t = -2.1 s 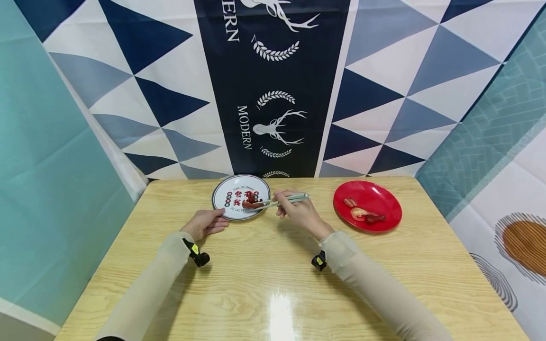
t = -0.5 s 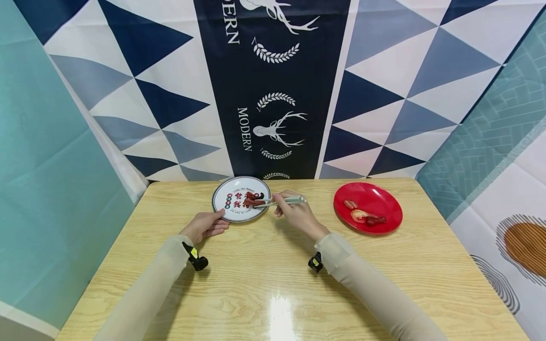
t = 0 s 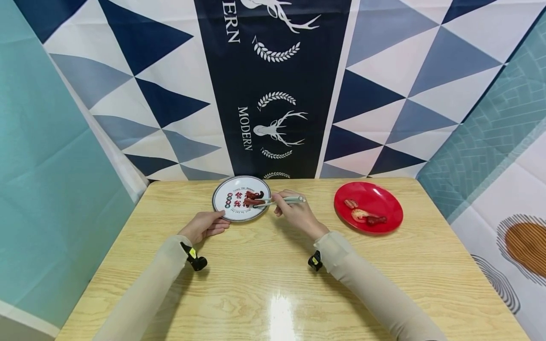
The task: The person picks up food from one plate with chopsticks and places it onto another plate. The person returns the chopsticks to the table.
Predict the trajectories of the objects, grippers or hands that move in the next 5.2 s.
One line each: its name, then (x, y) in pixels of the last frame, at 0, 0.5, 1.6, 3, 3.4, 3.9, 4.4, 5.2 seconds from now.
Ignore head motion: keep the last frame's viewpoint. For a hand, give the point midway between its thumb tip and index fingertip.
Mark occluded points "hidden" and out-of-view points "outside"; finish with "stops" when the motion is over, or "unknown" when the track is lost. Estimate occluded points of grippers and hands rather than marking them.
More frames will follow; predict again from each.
pale green chopsticks: (278, 202) (278, 202) (281, 202) (304, 203) (322, 203) (368, 203) (400, 206) (422, 215)
right hand: (281, 199) (278, 198) (282, 199) (304, 199) (323, 199) (368, 197) (401, 200) (422, 208)

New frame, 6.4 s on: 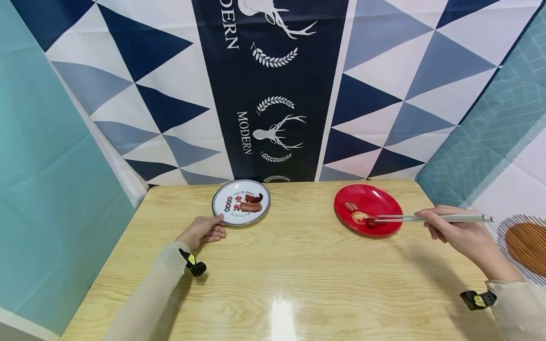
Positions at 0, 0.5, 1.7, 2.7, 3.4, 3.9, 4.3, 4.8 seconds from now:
pale green chopsticks: (431, 219) (420, 220) (403, 221) (396, 220) (396, 222) (398, 220) (393, 222) (390, 221)
orange shrimp: (359, 217) (359, 217) (359, 217) (351, 214) stops
right hand: (430, 218) (419, 220) (398, 226) (392, 224) (393, 220) (396, 218) (389, 225) (386, 223)

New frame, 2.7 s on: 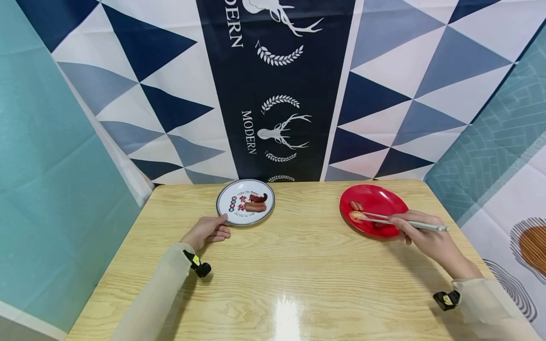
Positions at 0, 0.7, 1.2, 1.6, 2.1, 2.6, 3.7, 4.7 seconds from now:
orange shrimp: (357, 216) (355, 215) (355, 214) (355, 215) (354, 214) (361, 215) (368, 212) (373, 211)
right hand: (400, 226) (401, 222) (404, 220) (397, 227) (393, 225) (394, 223) (406, 219) (412, 217)

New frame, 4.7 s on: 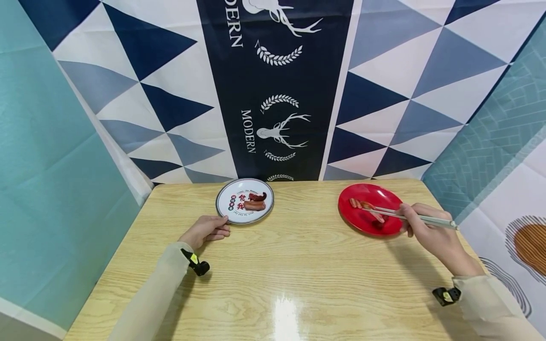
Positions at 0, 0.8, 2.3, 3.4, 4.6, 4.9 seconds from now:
pale green chopsticks: (409, 217) (410, 214) (407, 208) (396, 204) (381, 201) (376, 200)
orange shrimp: (371, 209) (370, 208) (364, 202) (355, 200) (342, 197) (337, 196)
right hand: (409, 215) (409, 212) (404, 205) (395, 201) (379, 199) (376, 198)

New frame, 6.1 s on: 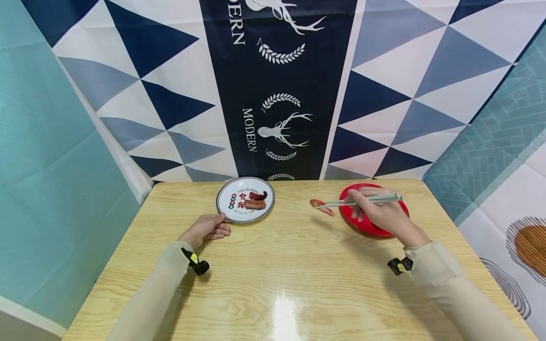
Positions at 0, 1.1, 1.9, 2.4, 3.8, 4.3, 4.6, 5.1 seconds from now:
pale green chopsticks: (358, 201) (342, 198) (327, 194) (324, 193) (308, 195) (306, 196) (304, 197) (298, 199)
orange shrimp: (321, 206) (305, 202) (291, 198) (289, 196) (279, 198) (277, 199) (275, 199) (270, 201)
right hand: (357, 201) (341, 195) (326, 191) (324, 190) (309, 193) (308, 195) (305, 195) (299, 197)

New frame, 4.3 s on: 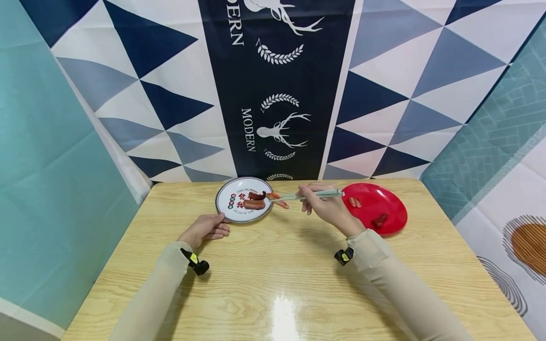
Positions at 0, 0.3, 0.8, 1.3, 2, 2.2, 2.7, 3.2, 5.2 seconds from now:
pale green chopsticks: (305, 196) (303, 197) (297, 198) (295, 199) (288, 202) (287, 203) (284, 204) (281, 207) (276, 210)
orange shrimp: (276, 199) (274, 199) (269, 201) (267, 202) (263, 205) (262, 206) (259, 206) (257, 208) (252, 211)
right hand: (307, 194) (304, 195) (298, 196) (297, 197) (289, 202) (289, 203) (286, 205) (283, 208) (276, 212)

